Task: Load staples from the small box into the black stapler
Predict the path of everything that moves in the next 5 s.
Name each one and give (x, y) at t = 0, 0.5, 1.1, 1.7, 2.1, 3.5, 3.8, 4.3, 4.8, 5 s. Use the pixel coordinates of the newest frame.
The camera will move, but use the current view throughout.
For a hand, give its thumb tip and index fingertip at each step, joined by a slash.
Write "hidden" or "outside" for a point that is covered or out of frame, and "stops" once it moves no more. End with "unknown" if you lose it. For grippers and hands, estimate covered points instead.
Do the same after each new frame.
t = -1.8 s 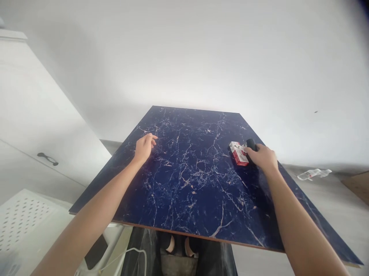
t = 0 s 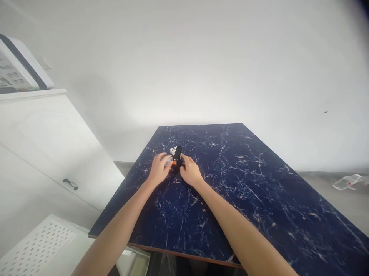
black stapler with orange button: (177, 156) (177, 156) (176, 156) (179, 153) (177, 154) (167, 157) (167, 158) (167, 157) (170, 157) (169, 162)
flat red and white staple box: (168, 163) (169, 161) (168, 165) hidden hidden hidden hidden hidden (147, 165) (147, 165)
small white printed box: (174, 151) (174, 151) (174, 148) hidden hidden hidden hidden hidden (153, 157) (153, 157)
left hand: (170, 161)/(172, 157) (171, 167)/(175, 167) (175, 149)/(176, 144) (178, 156)/(178, 151) (176, 161)/(176, 158) (160, 160)/(165, 155) (159, 162)/(164, 156) (164, 162)/(164, 158) (173, 158)/(169, 147) (175, 149)/(174, 142)
right hand: (184, 167)/(181, 156) (183, 170)/(180, 168) (183, 170)/(180, 166) (182, 168)/(179, 168) (182, 170)/(179, 171) stops

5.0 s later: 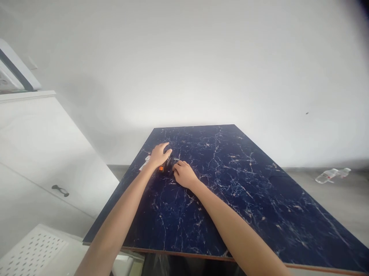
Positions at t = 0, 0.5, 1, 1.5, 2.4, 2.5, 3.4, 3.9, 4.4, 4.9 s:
black stapler with orange button: (166, 163) (163, 161) (163, 161) (163, 161) (163, 161) (163, 161) (156, 161) stops
flat red and white staple box: (143, 166) (143, 166) (148, 162) (154, 158) (172, 166) (171, 166) (167, 167) stops
left hand: (171, 150)/(170, 143) (173, 149)/(171, 154) (160, 145)/(164, 147) (155, 157)/(151, 149) (159, 158)/(160, 153) (153, 156)/(153, 151) (148, 163)/(153, 155) (152, 159)/(156, 155) (160, 167)/(162, 161) (156, 157)/(156, 154)
right hand: (176, 170)/(173, 171) (177, 170)/(173, 170) (176, 170)/(173, 170) (177, 169)/(173, 170) (182, 163)/(181, 156) (179, 166)/(175, 157) (175, 170)/(170, 158) (171, 168)/(169, 155) (170, 169)/(169, 171) (170, 169)/(165, 171)

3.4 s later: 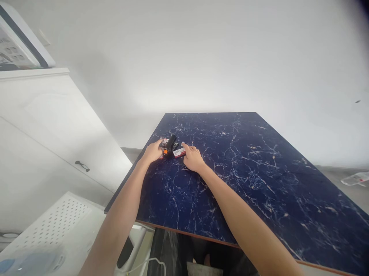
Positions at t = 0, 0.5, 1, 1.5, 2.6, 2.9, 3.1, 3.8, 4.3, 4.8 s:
black stapler with orange button: (170, 146) (170, 146) (172, 144) (173, 144) (171, 145) (173, 143) (171, 143) (212, 164) stops
flat red and white staple box: (179, 153) (179, 154) (178, 155) (177, 152) (175, 153) (175, 153) (175, 153) (207, 182) stops
flat red and white staple box: hidden hidden hidden hidden (160, 158) hidden hidden hidden (196, 170) (196, 170)
small white printed box: (165, 143) (166, 142) (166, 142) (165, 143) (165, 141) (173, 144) (178, 146) (203, 154) (210, 153) (210, 153)
left hand: (160, 148)/(164, 139) (164, 144)/(168, 140) (172, 152)/(174, 147) (169, 142)/(168, 139) (159, 148)/(161, 146) (170, 145)/(168, 144) (172, 147)/(169, 139) (208, 175)/(210, 158) (195, 157)/(197, 159) (193, 160)/(194, 159)
right hand: (187, 156)/(182, 144) (183, 154)/(181, 141) (182, 155)/(181, 156) (182, 155)/(177, 156) (180, 155)/(179, 157) (182, 151)/(181, 155) (183, 149)/(181, 150) (231, 143)/(225, 146) (222, 167)/(217, 164) (218, 172)/(220, 170)

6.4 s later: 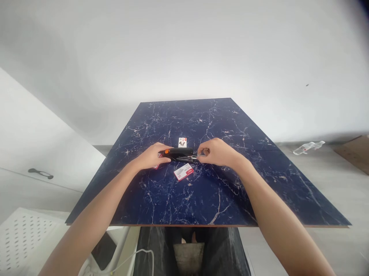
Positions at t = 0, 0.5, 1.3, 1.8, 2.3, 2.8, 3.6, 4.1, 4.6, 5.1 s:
black stapler with orange button: (178, 153) (178, 153) (177, 153) (177, 153) (178, 153) (177, 153) (176, 151) (188, 155) (194, 156) (194, 157)
flat red and white staple box: (183, 172) (183, 172) (183, 172) (183, 172) (183, 172) (183, 172) (183, 172) (192, 180) (195, 190) (184, 166)
left hand: (171, 160)/(174, 150) (171, 159)/(175, 150) (171, 160)/(174, 151) (171, 159)/(174, 149) (171, 160)/(173, 149) (172, 160)/(171, 154) (171, 160)/(170, 154) (184, 173)/(183, 167) (187, 196)/(204, 192) (187, 175)/(185, 161)
right hand: (201, 158)/(201, 158) (198, 159)/(198, 158) (210, 158)/(215, 163) (202, 157)/(202, 160) (197, 156)/(201, 159) (194, 156)/(200, 158) (192, 153)/(198, 158) (196, 145)/(203, 151) (194, 147)/(202, 153) (198, 154)/(205, 159)

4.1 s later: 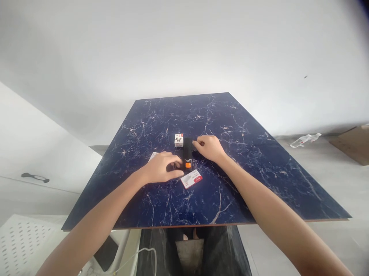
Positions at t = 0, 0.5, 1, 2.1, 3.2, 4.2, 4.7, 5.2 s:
flat red and white staple box: (191, 179) (195, 189) (183, 164) (183, 169) hidden hidden hidden hidden
flat red and white staple box: (153, 157) (153, 157) (153, 157) (157, 160) (184, 165) stops
small white printed box: (179, 140) (179, 140) (179, 140) (179, 140) (179, 140) (180, 138) (177, 145) (181, 151)
left hand: (184, 172)/(183, 166) (188, 195)/(204, 191) (187, 173)/(184, 160) (158, 168)/(166, 154) (182, 176)/(184, 147) (177, 160)/(177, 136) (177, 154)/(179, 148) (179, 165)/(181, 143)
right hand: (195, 142)/(203, 148) (192, 144)/(201, 150) (197, 151)/(204, 157) (197, 156)/(202, 161) (196, 156)/(198, 159) (198, 161)/(201, 164) stops

